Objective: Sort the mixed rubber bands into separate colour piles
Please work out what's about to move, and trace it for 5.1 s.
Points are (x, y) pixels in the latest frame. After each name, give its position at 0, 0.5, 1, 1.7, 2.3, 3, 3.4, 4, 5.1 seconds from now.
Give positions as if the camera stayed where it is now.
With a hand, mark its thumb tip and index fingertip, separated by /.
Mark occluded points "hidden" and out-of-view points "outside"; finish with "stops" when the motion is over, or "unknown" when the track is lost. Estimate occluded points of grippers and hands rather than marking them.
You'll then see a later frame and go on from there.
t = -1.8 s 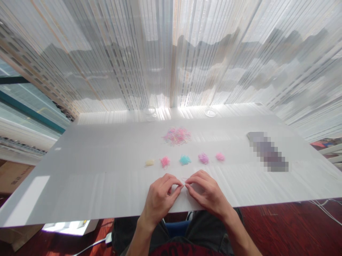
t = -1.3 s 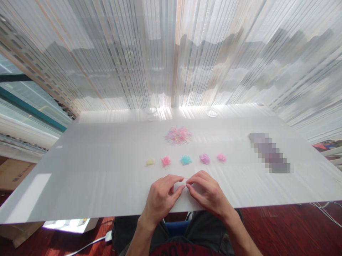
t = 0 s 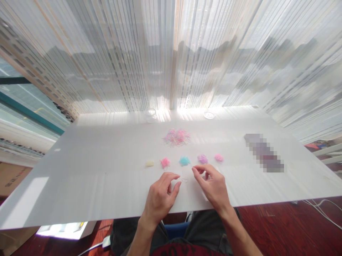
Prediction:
few light pink rubber bands: (185, 180) (185, 180) (185, 180) (184, 181) (183, 182) (183, 183) (183, 182) (184, 182) (224, 159)
right hand: (194, 169)/(193, 171) (195, 167)/(192, 167) (189, 180)/(187, 182) (189, 181)/(187, 183) (189, 183)/(186, 184) (189, 182)/(186, 184) (189, 182)/(187, 184) (190, 182)/(187, 184) (224, 157)/(223, 159)

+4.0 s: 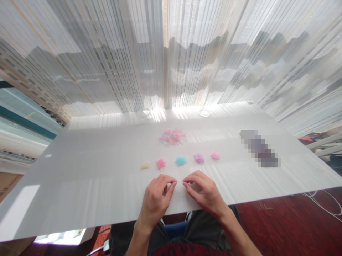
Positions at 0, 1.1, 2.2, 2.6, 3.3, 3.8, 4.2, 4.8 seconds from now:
few light pink rubber bands: (180, 183) (219, 157) hidden hidden hidden hidden hidden hidden
left hand: (174, 183)/(176, 185) (174, 183)/(176, 184) (174, 183)/(176, 185) (174, 182)/(176, 185) (175, 183)/(176, 186) (175, 186)/(178, 188) (169, 139)/(172, 131) (172, 135)/(173, 136)
right hand: (187, 182)/(183, 184) (219, 155)/(219, 157) (225, 160)/(217, 154) (224, 162)/(213, 153) (226, 160)/(218, 152) (222, 163)/(223, 173) (215, 149)/(210, 150) (203, 131)/(198, 134)

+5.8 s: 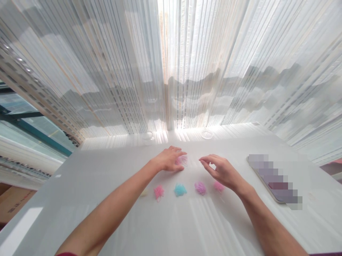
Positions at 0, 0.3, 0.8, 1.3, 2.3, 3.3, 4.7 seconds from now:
left hand: (183, 169)/(186, 156) (180, 163)/(182, 156) (162, 165)/(164, 156) (164, 158)/(166, 156) (167, 164)/(169, 158) (169, 160)/(172, 159) (169, 155)/(171, 158)

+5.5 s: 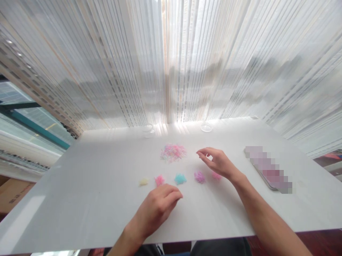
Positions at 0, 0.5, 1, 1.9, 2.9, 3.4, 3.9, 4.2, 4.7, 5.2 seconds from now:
small bunch of mixed rubber bands: (182, 197) (177, 203) (177, 204) (178, 203) (179, 202) (178, 203) (176, 203) (175, 204) (175, 204) (177, 202)
left hand: (176, 198)/(183, 200) (173, 208)/(177, 201) (171, 208)/(172, 202) (172, 206)/(175, 201) (172, 204)/(175, 205) (171, 203)/(174, 202) (168, 200)/(172, 195) (167, 200)/(170, 191) (172, 207)/(176, 202) (173, 208)/(177, 207)
right hand: (200, 154)/(197, 156) (194, 199)/(189, 199) (185, 201)/(183, 204) (186, 202)/(182, 203) (187, 199)/(184, 199) (185, 197)/(182, 197) (184, 199)/(180, 199) (185, 200)/(181, 200) (180, 207)/(176, 203) (181, 205)/(176, 205)

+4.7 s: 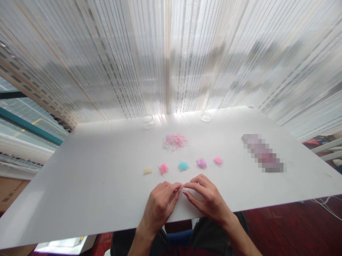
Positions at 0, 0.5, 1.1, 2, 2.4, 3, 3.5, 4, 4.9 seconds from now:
yellow rubber band: hidden hidden (182, 190) (158, 178) (145, 171) hidden hidden hidden hidden
left hand: (179, 191)/(183, 186) (179, 192)/(183, 191) (179, 192)/(182, 193) (156, 181)/(158, 181) (143, 172)/(143, 173) (168, 191)/(172, 192) (179, 187)/(183, 185) (181, 188)/(183, 186) (180, 188)/(183, 189)
right hand: (187, 191)/(183, 187) (188, 189)/(183, 189) (188, 190)/(184, 190) (191, 191)/(188, 192) (191, 189)/(189, 192) (193, 183)/(189, 184) (189, 187)/(185, 184) (188, 187)/(185, 187) (190, 188)/(186, 187)

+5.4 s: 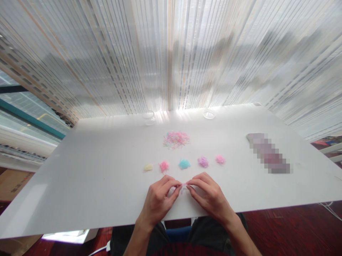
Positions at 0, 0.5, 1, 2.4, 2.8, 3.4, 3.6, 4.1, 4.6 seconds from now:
light pink rubber band: hidden hidden hidden (186, 186) (205, 172) (225, 160) hidden hidden hidden
right hand: (190, 185)/(186, 185) (190, 187)/(186, 186) (190, 186)/(186, 185) (191, 186)/(187, 187) (207, 173)/(205, 174) (227, 160)/(226, 160) (229, 160)/(227, 161) (209, 177)/(204, 175) (189, 183)/(186, 184)

